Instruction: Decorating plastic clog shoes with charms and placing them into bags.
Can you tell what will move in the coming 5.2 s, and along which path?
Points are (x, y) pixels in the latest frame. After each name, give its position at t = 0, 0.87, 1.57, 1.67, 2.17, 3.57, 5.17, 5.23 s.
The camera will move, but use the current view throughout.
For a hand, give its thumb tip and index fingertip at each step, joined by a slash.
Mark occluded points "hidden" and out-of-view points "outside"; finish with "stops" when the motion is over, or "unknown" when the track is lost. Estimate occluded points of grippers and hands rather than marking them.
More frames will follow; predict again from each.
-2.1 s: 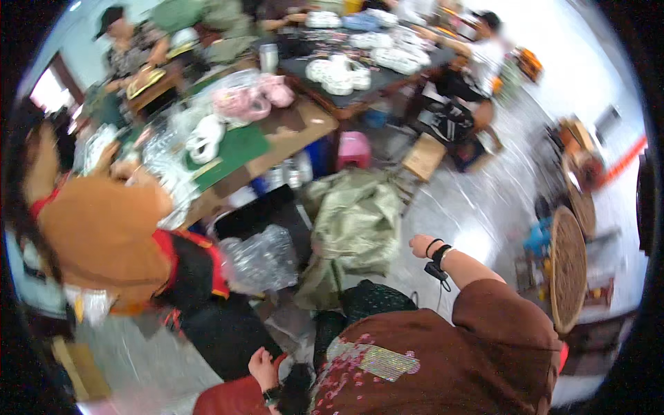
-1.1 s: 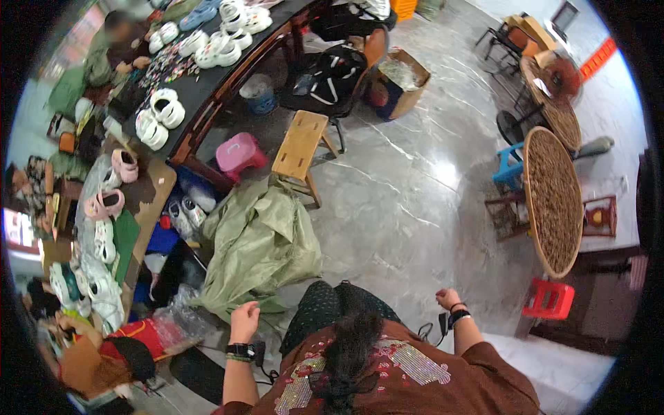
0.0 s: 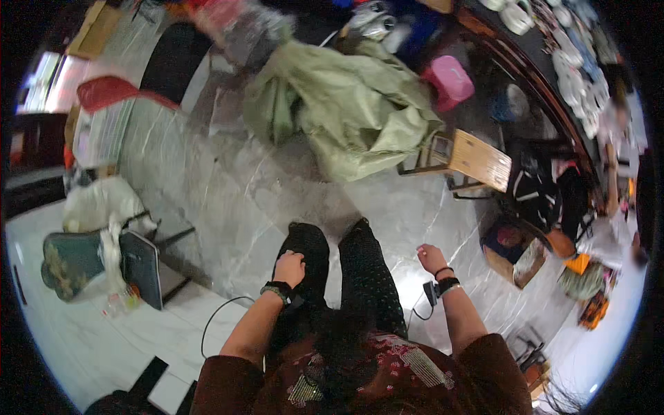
left hand: (305, 264)/(304, 258) (270, 296)/(261, 287) (276, 285)/(269, 279) (277, 285)/(270, 278) (247, 275)/(245, 270) (244, 263)/(243, 258) (408, 147)/(408, 142) (430, 116)/(430, 111)
right hand: (420, 250)/(418, 250) (293, 186)/(289, 180) (301, 214)/(300, 213) (304, 214)/(305, 213) (259, 185)/(265, 178) (239, 153)/(241, 159) (468, 227)/(464, 232) (481, 210)/(476, 216)

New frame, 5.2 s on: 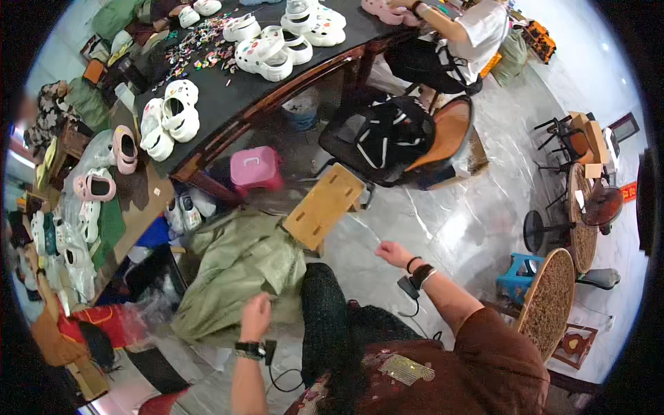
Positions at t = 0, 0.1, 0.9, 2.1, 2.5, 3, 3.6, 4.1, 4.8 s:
small wooden stool: (324, 205) (324, 205) (324, 205) (324, 205) (324, 205) (324, 205) (333, 218) (346, 232) (361, 239)
left hand: (270, 307)/(267, 301) (250, 280)/(248, 274) (208, 141)/(204, 119) (227, 135)/(215, 112) (224, 136)/(219, 113) (230, 144)/(225, 112) (233, 150)/(228, 110) (230, 151)/(226, 109) (235, 155)/(230, 113)
right hand: (375, 255)/(381, 257) (365, 236)/(371, 239) (274, 172)/(275, 173) (296, 182)/(299, 181) (284, 193)/(289, 194) (330, 215)/(338, 215) (355, 224)/(370, 232) (364, 241)/(367, 252) (375, 237)/(376, 243)

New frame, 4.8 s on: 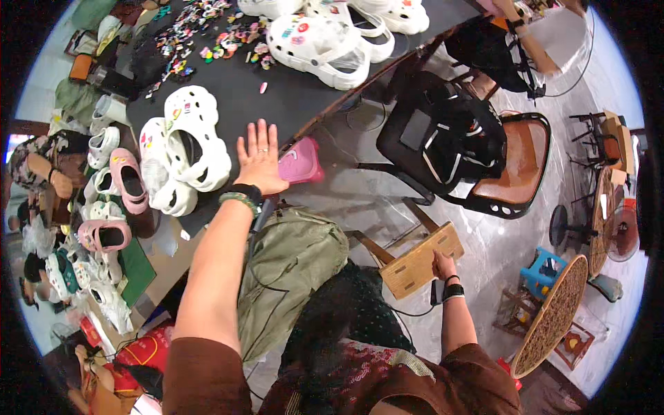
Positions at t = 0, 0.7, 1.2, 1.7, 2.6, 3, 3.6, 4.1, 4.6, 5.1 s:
white clog with pink heart charm: (161, 171) (161, 171) (161, 171) (161, 171) (151, 161) (162, 161) (161, 158) (162, 159) (169, 165) (175, 118)
white clog with avocado charm: (197, 137) (197, 137) (197, 137) (197, 137) (197, 137) (197, 137) (197, 137) (189, 130) (193, 133) (196, 120)
left hand: (282, 182)/(268, 124) (292, 184)/(279, 129) (297, 188)/(281, 135) (294, 185)/(281, 131) (169, 180)/(156, 185) (177, 179)/(172, 185) (186, 171)/(172, 184) (194, 164)/(176, 176) (193, 169)/(184, 177) (181, 152)/(172, 143)
right hand: (431, 251)/(430, 257) (339, 145)/(329, 128) (251, 34)/(243, 45) (328, 91)/(322, 91) (302, 89)/(298, 89) (296, 96)/(297, 99) outside (259, 62)/(261, 59) (259, 90)/(259, 85) (261, 94)/(263, 90)

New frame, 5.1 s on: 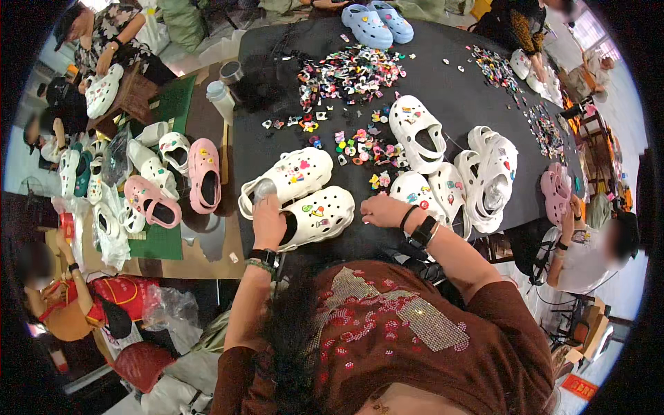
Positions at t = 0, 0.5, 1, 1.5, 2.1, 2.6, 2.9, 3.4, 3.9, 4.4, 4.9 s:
left hand: (279, 214)/(276, 202) (262, 205)/(256, 191) (280, 186)/(275, 191) (296, 177)/(292, 179) (286, 172)/(292, 177) (294, 184)/(295, 177) (293, 182)/(297, 177) (295, 190)/(299, 179) (294, 188)/(297, 183) (297, 196)/(299, 193) (299, 190)/(300, 185)
right hand: (364, 220)/(367, 213) (372, 207)/(374, 201) (377, 187)/(378, 173) (381, 194)/(377, 178) (378, 193)/(376, 182) (314, 191)/(303, 173) (309, 193)/(301, 174) (309, 185)/(302, 167) (303, 180)/(304, 169) (311, 189)/(304, 173) (311, 177)/(305, 172)

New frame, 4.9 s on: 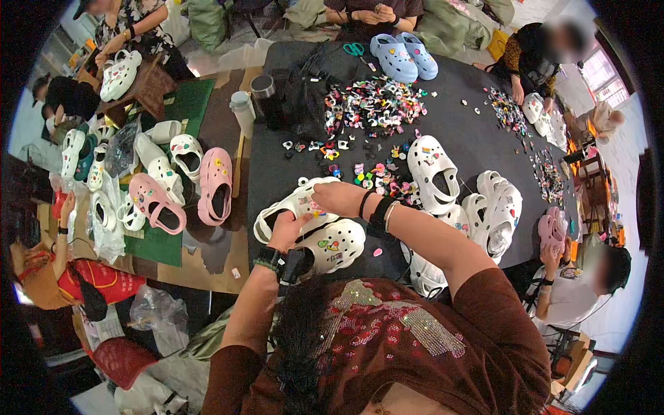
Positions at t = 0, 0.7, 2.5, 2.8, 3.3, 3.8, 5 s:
white clog with pink heart charm: (297, 210) (296, 205) (302, 208) (308, 202) (301, 208) (302, 205) (157, 171)
white clog with avocado charm: (327, 247) (327, 247) (327, 247) (327, 247) (327, 247) (322, 250) (185, 176)
left hand: (311, 217)/(312, 211) (311, 214)/(313, 208) (304, 212)/(294, 223) (289, 216)/(283, 210) (279, 254)/(272, 248) (287, 248)/(284, 231) (169, 195)/(164, 190)
right hand: (326, 205)/(321, 200) (319, 205)/(316, 198) (354, 177)/(352, 176) (387, 197)/(390, 196) (370, 224)/(374, 214) (378, 235)/(382, 230) (411, 251)/(412, 247)

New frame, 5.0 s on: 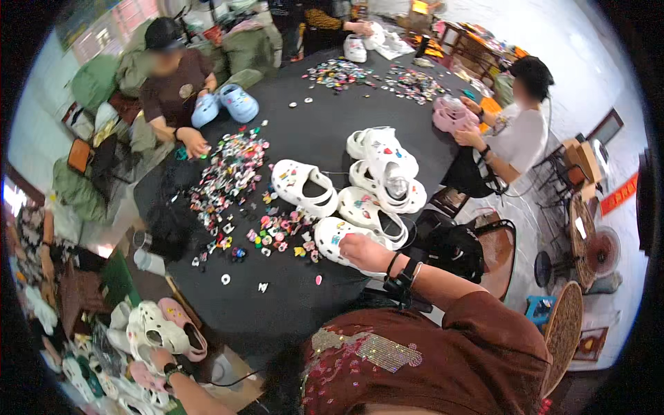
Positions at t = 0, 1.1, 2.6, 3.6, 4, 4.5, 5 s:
white clog with pink heart charm: (141, 338) hidden (155, 359) hidden hidden hidden hidden
white clog with small charms: (304, 187) (319, 184) (249, 304) (239, 301) stops
white clog with red and blue charms: (389, 166) (399, 169) (276, 262) (272, 269) (279, 281) (280, 290) (280, 290)
left hand: (164, 350)/(158, 348) (320, 218)/(314, 205) (296, 311)/(286, 304) (271, 308)/(247, 301) (258, 320)/(243, 314) (271, 308)/(257, 308) (268, 307)/(259, 309)
right hand: (346, 257)/(344, 253) (400, 215)/(395, 208) (319, 281)/(308, 276) (291, 305)/(286, 301) (285, 330)/(275, 328) (301, 290)/(295, 285) (328, 272)/(324, 267)

